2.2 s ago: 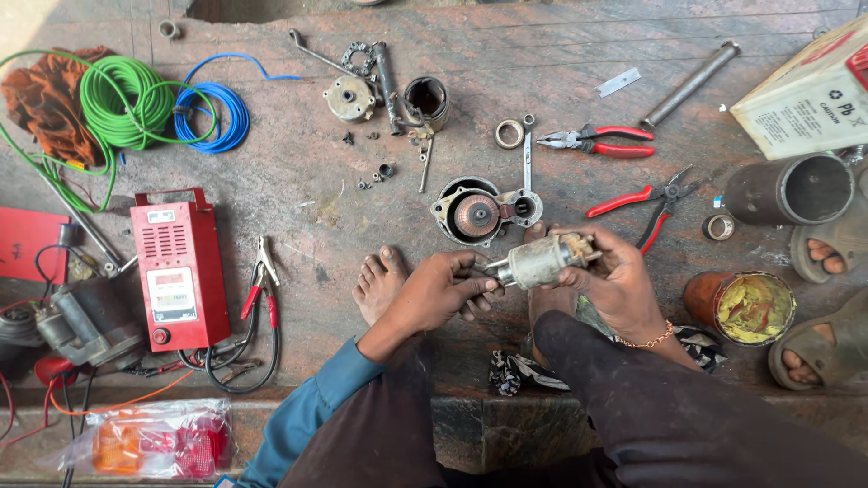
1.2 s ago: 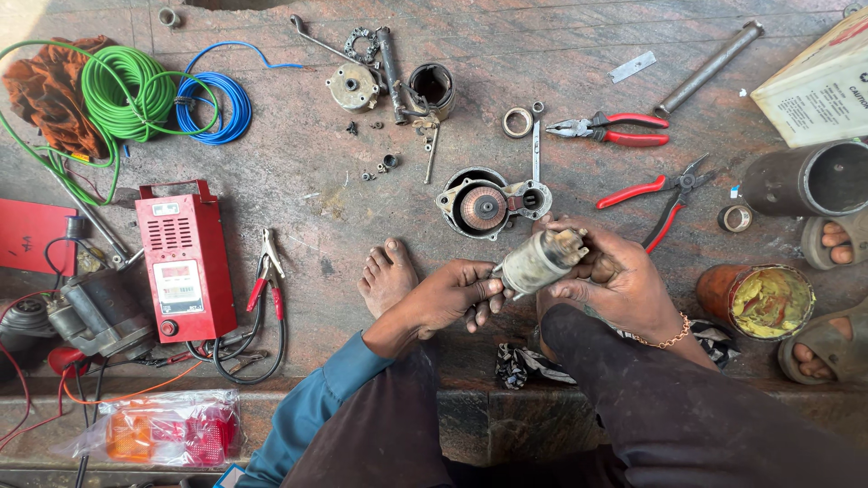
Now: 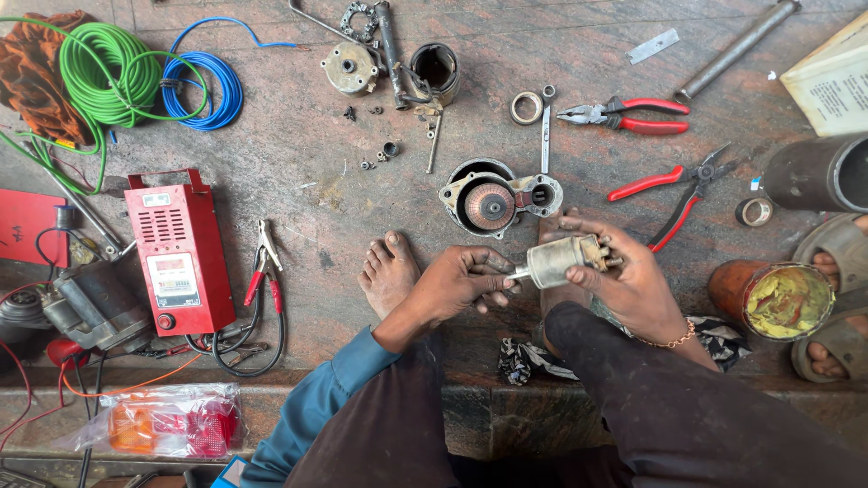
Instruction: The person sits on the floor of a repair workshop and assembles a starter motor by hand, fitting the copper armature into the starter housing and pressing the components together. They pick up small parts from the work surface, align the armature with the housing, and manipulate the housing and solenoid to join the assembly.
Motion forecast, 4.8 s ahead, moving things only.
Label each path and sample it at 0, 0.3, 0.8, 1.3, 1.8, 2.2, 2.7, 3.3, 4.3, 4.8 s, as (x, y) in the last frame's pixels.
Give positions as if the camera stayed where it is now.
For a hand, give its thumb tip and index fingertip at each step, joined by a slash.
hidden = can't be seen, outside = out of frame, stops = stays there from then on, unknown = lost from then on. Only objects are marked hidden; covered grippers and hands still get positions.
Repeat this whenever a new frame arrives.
cylindrical starter solenoid: (563, 260) (561, 256) (568, 258) (554, 267) (576, 253) (586, 251) (574, 265) (571, 277) (544, 274) (558, 276)
left hand: (509, 281)/(513, 276) (501, 272)/(488, 266) (507, 280)/(490, 267) (512, 280)/(494, 268) (497, 281)/(488, 275) (501, 288)/(491, 270) (509, 277)/(516, 278) (511, 278)/(516, 300) (517, 290)/(519, 309) (516, 278)/(520, 299)
right hand: (568, 274)/(564, 226) (576, 264)/(565, 234) (587, 266)/(574, 240) (563, 308)/(556, 237) (587, 278)/(580, 217) (594, 269)/(588, 224) (588, 289)/(579, 233) (579, 307)/(571, 250) (575, 320)/(546, 236) (562, 305)/(548, 247)

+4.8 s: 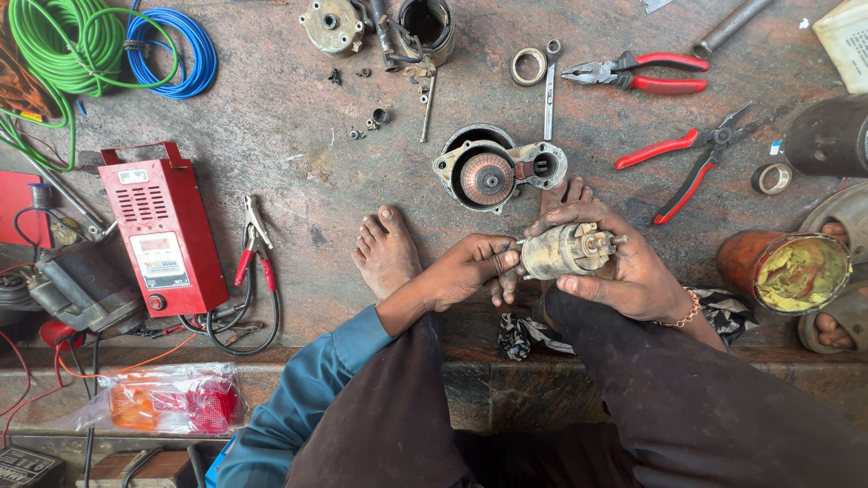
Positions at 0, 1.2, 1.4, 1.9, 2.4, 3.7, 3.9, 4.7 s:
cylindrical starter solenoid: (562, 251) (609, 222) (609, 218) (616, 210) (616, 200) (584, 166) (587, 163) (577, 170)
left hand: (517, 252)/(522, 275) (464, 224)/(506, 134) (468, 222)/(484, 140) (488, 216)/(463, 143) (464, 231)/(469, 152) (489, 232)/(477, 137) stops
right hand: (565, 283)/(552, 222) (617, 242)/(615, 181) (617, 238)/(615, 177) (619, 229)/(623, 173) (618, 221)/(630, 162) (551, 192)/(606, 140) (552, 184)/(618, 147) (544, 207)/(611, 151)

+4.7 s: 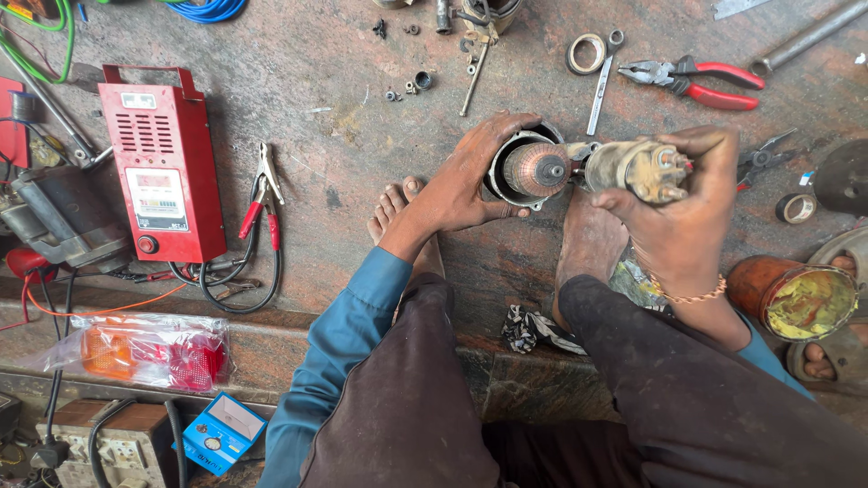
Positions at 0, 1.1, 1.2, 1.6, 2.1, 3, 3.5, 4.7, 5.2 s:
cylindrical starter solenoid: (635, 171) (634, 160) (626, 167) (618, 167) (607, 157) (620, 188) (633, 189) (610, 178) (610, 178)
starter housing with copper armature: (534, 169) (536, 170) (535, 168) (534, 171) (527, 161) (502, 158) (504, 156) (522, 163) (522, 163)
left hand: (524, 219)/(532, 120) (528, 219)/(531, 121) (528, 219)/(531, 121) (526, 219)/(528, 124) (522, 211)/(531, 112) (602, 180)/(616, 150) (639, 215)/(678, 123) (468, 224)/(463, 215) (517, 262)/(518, 241)
right hand: (592, 204)/(674, 156) (646, 195)/(633, 129) (634, 204)/(623, 135) (612, 206)/(602, 138) (603, 189)/(604, 121) (592, 211)/(614, 142) (611, 211)/(608, 156) (573, 232)/(560, 228) (532, 257)/(519, 257)

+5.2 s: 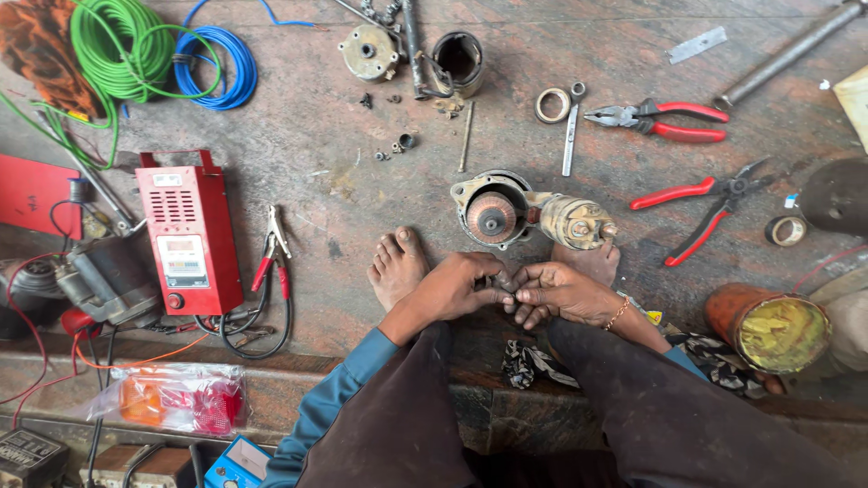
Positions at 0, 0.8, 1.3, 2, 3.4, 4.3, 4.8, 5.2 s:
cylindrical starter solenoid: (575, 222) (575, 222) (575, 222) (575, 222) (551, 223) (531, 211) (401, 188) hidden
starter housing with copper armature: (494, 213) (494, 213) (494, 213) (494, 213) (489, 214) (476, 212) (493, 208) (549, 215)
left hand: (505, 302)/(506, 281) (382, 113)/(381, 103) (400, 138)/(402, 129) (401, 139)/(398, 130) (524, 212)/(530, 188) (527, 220)/(532, 200) (488, 185)/(465, 182) (537, 236)/(524, 191)
right hand: (524, 294)/(513, 294) (534, 291)/(517, 295) (526, 295)/(510, 299) (524, 292)/(509, 295) (607, 250)/(598, 239) (560, 223)/(544, 224) (567, 231)/(547, 227) (583, 229)/(564, 221)

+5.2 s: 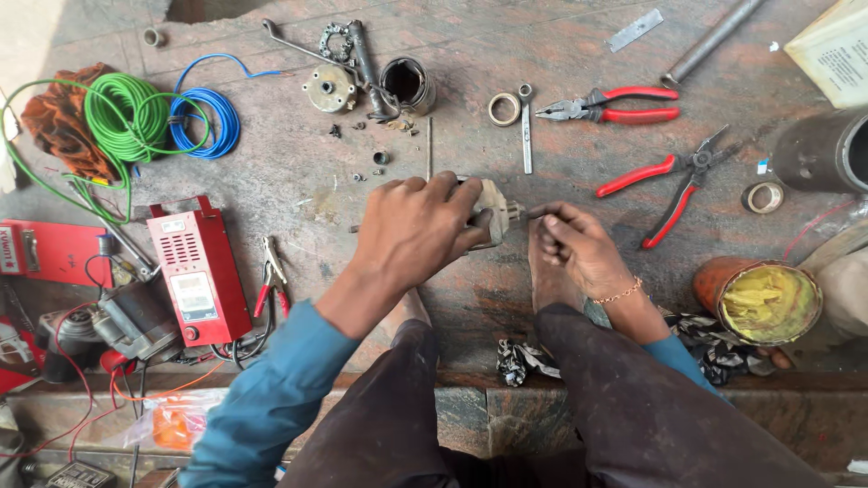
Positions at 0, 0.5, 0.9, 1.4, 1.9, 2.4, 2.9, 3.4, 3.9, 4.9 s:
cylindrical starter solenoid: hidden hidden hidden (420, 224) (434, 225) (446, 220) (442, 219) (447, 219) (453, 220) (459, 220)
starter housing with copper armature: (488, 213) (476, 206) (454, 214) (450, 216) (458, 215) (464, 213) stops
small metal nut: hidden hidden hidden hidden hidden hidden (635, 228) (576, 212) (496, 190) (468, 203)
left hand: (484, 234)/(465, 194) (479, 229)/(466, 148) (454, 205)/(413, 105) (419, 214)/(414, 147) (456, 263)/(434, 175) (478, 234)/(425, 177) (470, 232)/(430, 185) (475, 231)/(436, 188) (478, 237)/(433, 196) (478, 239)/(436, 200)
right hand: (550, 222)/(534, 217) (481, 216)/(480, 171) (447, 247)/(434, 180) (439, 246)/(425, 189) (477, 240)/(451, 178) (476, 256)/(457, 189) (616, 230)/(626, 216) (650, 230)/(642, 221) (506, 195)/(496, 188) (473, 202)/(472, 193)

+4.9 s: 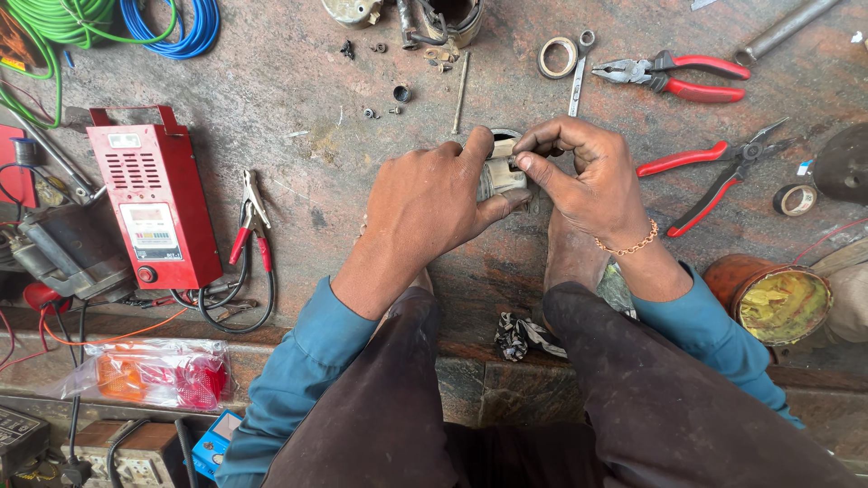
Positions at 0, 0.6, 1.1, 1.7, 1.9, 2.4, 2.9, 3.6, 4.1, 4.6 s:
small metal nut: (514, 161) (501, 133) (511, 161) (510, 161) (510, 160) (509, 161) (508, 161) hidden hidden hidden
right hand: (521, 161)/(520, 151) (513, 137)/(514, 134) (553, 157)/(524, 153) (554, 156)/(514, 150) (570, 150)/(518, 153) (545, 157)/(516, 160) (542, 160)/(513, 153) (514, 161)/(507, 157) (505, 149)/(515, 155) (513, 153)/(512, 165)

